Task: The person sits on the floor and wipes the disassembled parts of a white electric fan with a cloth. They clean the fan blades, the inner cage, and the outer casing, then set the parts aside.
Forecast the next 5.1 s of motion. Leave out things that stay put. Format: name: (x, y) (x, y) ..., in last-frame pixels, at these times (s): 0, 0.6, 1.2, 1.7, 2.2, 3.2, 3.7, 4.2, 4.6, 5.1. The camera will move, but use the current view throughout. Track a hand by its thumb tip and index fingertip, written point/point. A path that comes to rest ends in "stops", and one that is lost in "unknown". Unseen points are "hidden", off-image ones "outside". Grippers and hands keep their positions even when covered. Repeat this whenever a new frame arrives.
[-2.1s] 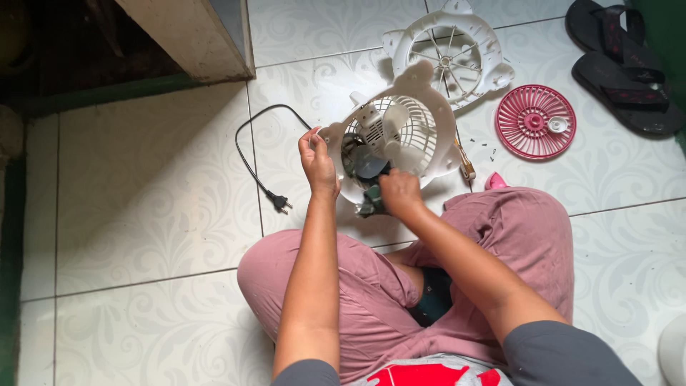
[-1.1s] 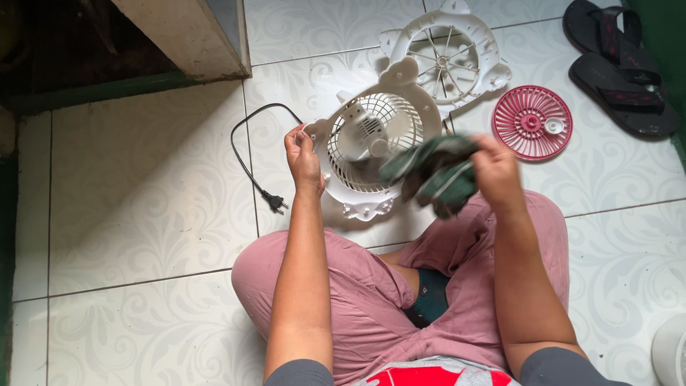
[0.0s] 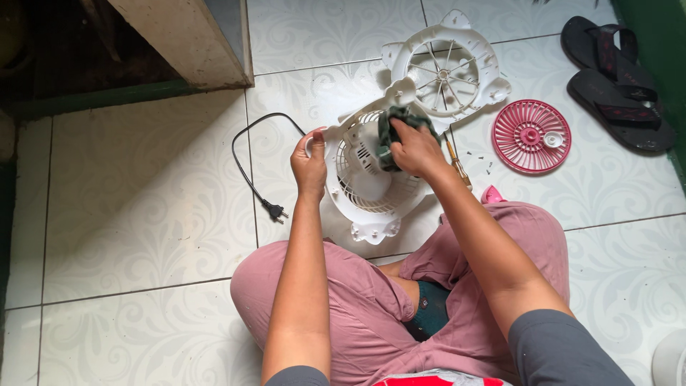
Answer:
white fan body with cage and blades: (375, 159) (378, 167) (376, 159) (364, 158) (365, 153) (375, 151) (372, 151) (369, 144) (373, 149) (330, 124)
green plaid cloth: (401, 134) (410, 176) (407, 175) (503, 161) (563, 145) (459, 155) (380, 179) (454, 158) (432, 201) (369, 234)
left hand: (319, 133)/(325, 132) (322, 135)/(324, 134) (313, 134)/(314, 135) (292, 140)/(291, 145) (385, 235)/(382, 196) (348, 149)/(362, 155) (334, 139)/(348, 143) (314, 137)/(337, 141) (308, 134)/(332, 142) (245, 142)/(275, 136)
right hand: (398, 145)/(397, 123) (398, 170)/(396, 176) (404, 166)/(401, 158) (529, 137)/(506, 126) (591, 154)/(573, 128) (475, 150)/(490, 106) (392, 166)/(394, 140) (493, 129)/(487, 119) (436, 167)/(428, 166) (339, 230)/(342, 198)

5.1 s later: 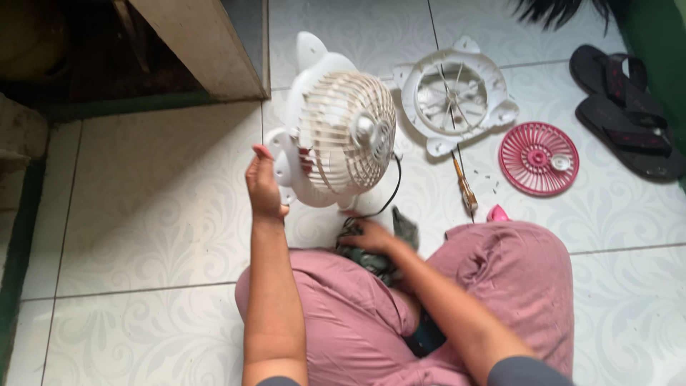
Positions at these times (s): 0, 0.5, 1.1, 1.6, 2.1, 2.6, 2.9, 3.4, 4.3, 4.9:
white fan body with cage and blades: (338, 134) (376, 146) (366, 142) (366, 137) (361, 138) (363, 137) (363, 138) (366, 141) (357, 139) (354, 139)
green plaid cloth: (373, 247) (346, 239) (390, 231) (362, 170) (381, 197) (387, 204) (376, 220) (370, 221) (393, 213) (392, 188)
left hand: (257, 147)/(286, 143) (324, 140)/(344, 143) (325, 140)/(342, 144) (308, 137)/(334, 154) (303, 133)/(335, 149) (306, 132)/(337, 148) (307, 134)/(338, 150) (312, 134)/(341, 151) (299, 134)/(329, 145) (294, 132)/(327, 148)
right hand: (343, 241)/(348, 210) (318, 221)/(312, 211) (391, 197)/(392, 196) (342, 191)/(336, 170) (355, 222)/(345, 200) (376, 216)/(363, 196) (349, 219)/(336, 191) (348, 220)/(339, 194) (407, 205)/(398, 175) (378, 211)/(381, 185)

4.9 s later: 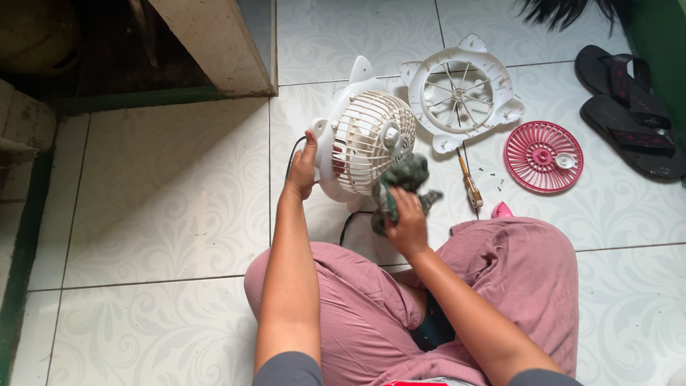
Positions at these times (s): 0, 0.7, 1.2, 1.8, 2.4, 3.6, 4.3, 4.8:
green plaid cloth: (401, 190) (390, 223) (406, 195) (408, 192) (407, 208) (419, 194) (405, 211) (402, 210)
left hand: (307, 132)/(337, 150) (310, 136)/(337, 151) (335, 148)/(341, 148) (342, 151)/(347, 151) (335, 145)/(340, 147) (331, 144)/(336, 148) stops
right hand: (386, 212)/(390, 187) (394, 209)/(399, 198) (388, 158)/(403, 155) (405, 175)/(391, 162) (415, 178)/(402, 164) (408, 174)/(391, 169) (398, 188)/(379, 172) (406, 175)/(395, 158)

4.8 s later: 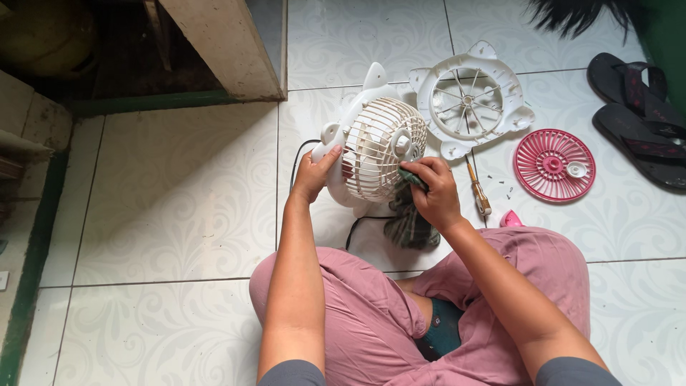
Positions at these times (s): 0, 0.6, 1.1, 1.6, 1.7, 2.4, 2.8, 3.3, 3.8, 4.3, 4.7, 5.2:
white fan body with cage and blades: (375, 148) (375, 144) (371, 141) (371, 141) (369, 142) (372, 144) (367, 144) (374, 145) (386, 168) (394, 173) (393, 171) (394, 166)
green plaid cloth: (411, 214) (408, 213) (390, 219) (394, 214) (395, 216) (400, 208) (401, 211) (401, 213) (420, 168) (417, 228) (393, 219) (399, 193)
left hand: (338, 148)/(343, 152) (337, 145)/(343, 151) (330, 142)/(336, 148) (334, 144)/(339, 150) (331, 143)/(338, 151) (334, 146)/(339, 153) (327, 146)/(333, 151) (334, 148)/(340, 154) (350, 149)/(359, 162) (365, 158)/(366, 165) stops
right hand: (415, 179)/(404, 163) (409, 196)/(390, 183) (390, 194)/(390, 182) (397, 182)/(397, 172) (397, 187)/(397, 179) (401, 173)/(406, 169) (416, 172)/(421, 167) (421, 179)/(429, 174) (397, 150)/(409, 127) (421, 198)/(424, 182) (400, 200)/(406, 187) (399, 172)/(404, 148)

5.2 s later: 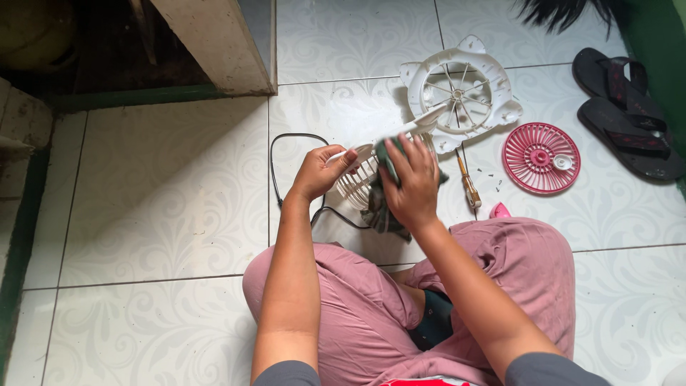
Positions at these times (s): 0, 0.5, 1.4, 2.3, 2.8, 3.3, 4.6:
green plaid cloth: (390, 191) (410, 185) (414, 217) (436, 184) (442, 230) (424, 213) (423, 234)
left hand: (356, 154)/(358, 165) (360, 159)/(358, 136) (397, 129)/(402, 122) (414, 136)/(420, 130) (415, 136)/(421, 133) (412, 135)/(417, 133) (409, 134)/(416, 127)
right hand: (389, 170)/(393, 145) (410, 149)/(423, 121) (425, 205)/(418, 184) (435, 168)/(425, 150) (435, 211)/(423, 197) (428, 199)/(421, 185) (433, 200)/(429, 199)

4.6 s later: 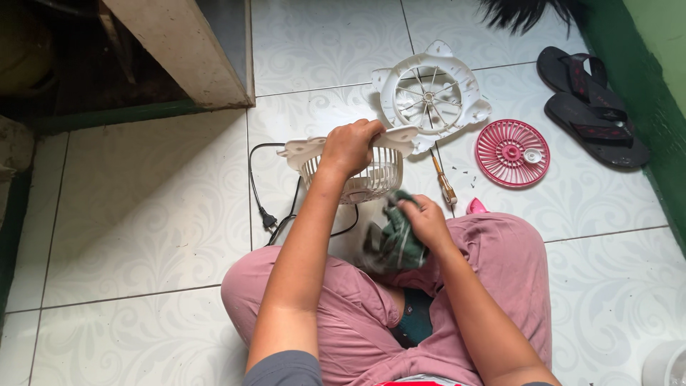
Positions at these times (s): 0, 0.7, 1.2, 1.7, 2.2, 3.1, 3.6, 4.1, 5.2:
white fan body with cage and blades: (352, 168) (349, 166) (349, 165) (348, 164) (347, 164) (343, 166) (346, 164) (357, 165) (366, 157)
green plaid cloth: (396, 236) (403, 199) (399, 212) (397, 225) (392, 227) (385, 208) (385, 182) (374, 217) (372, 221)
left hand: (373, 138)/(380, 131) (388, 143)/(380, 134) (386, 141)/(378, 134) (386, 138)/(377, 133) (385, 138)/(377, 133) (381, 137)/(373, 131) (317, 144)/(287, 113) (308, 159)/(302, 164) (323, 161)/(318, 168)
right hand: (403, 202)/(400, 201) (417, 162)/(418, 155) (416, 172)/(412, 170) (407, 193)/(405, 188) (400, 201)/(397, 196) (397, 178)/(397, 177) (396, 163)/(399, 147) (382, 199)/(386, 186) (388, 215)/(386, 196)

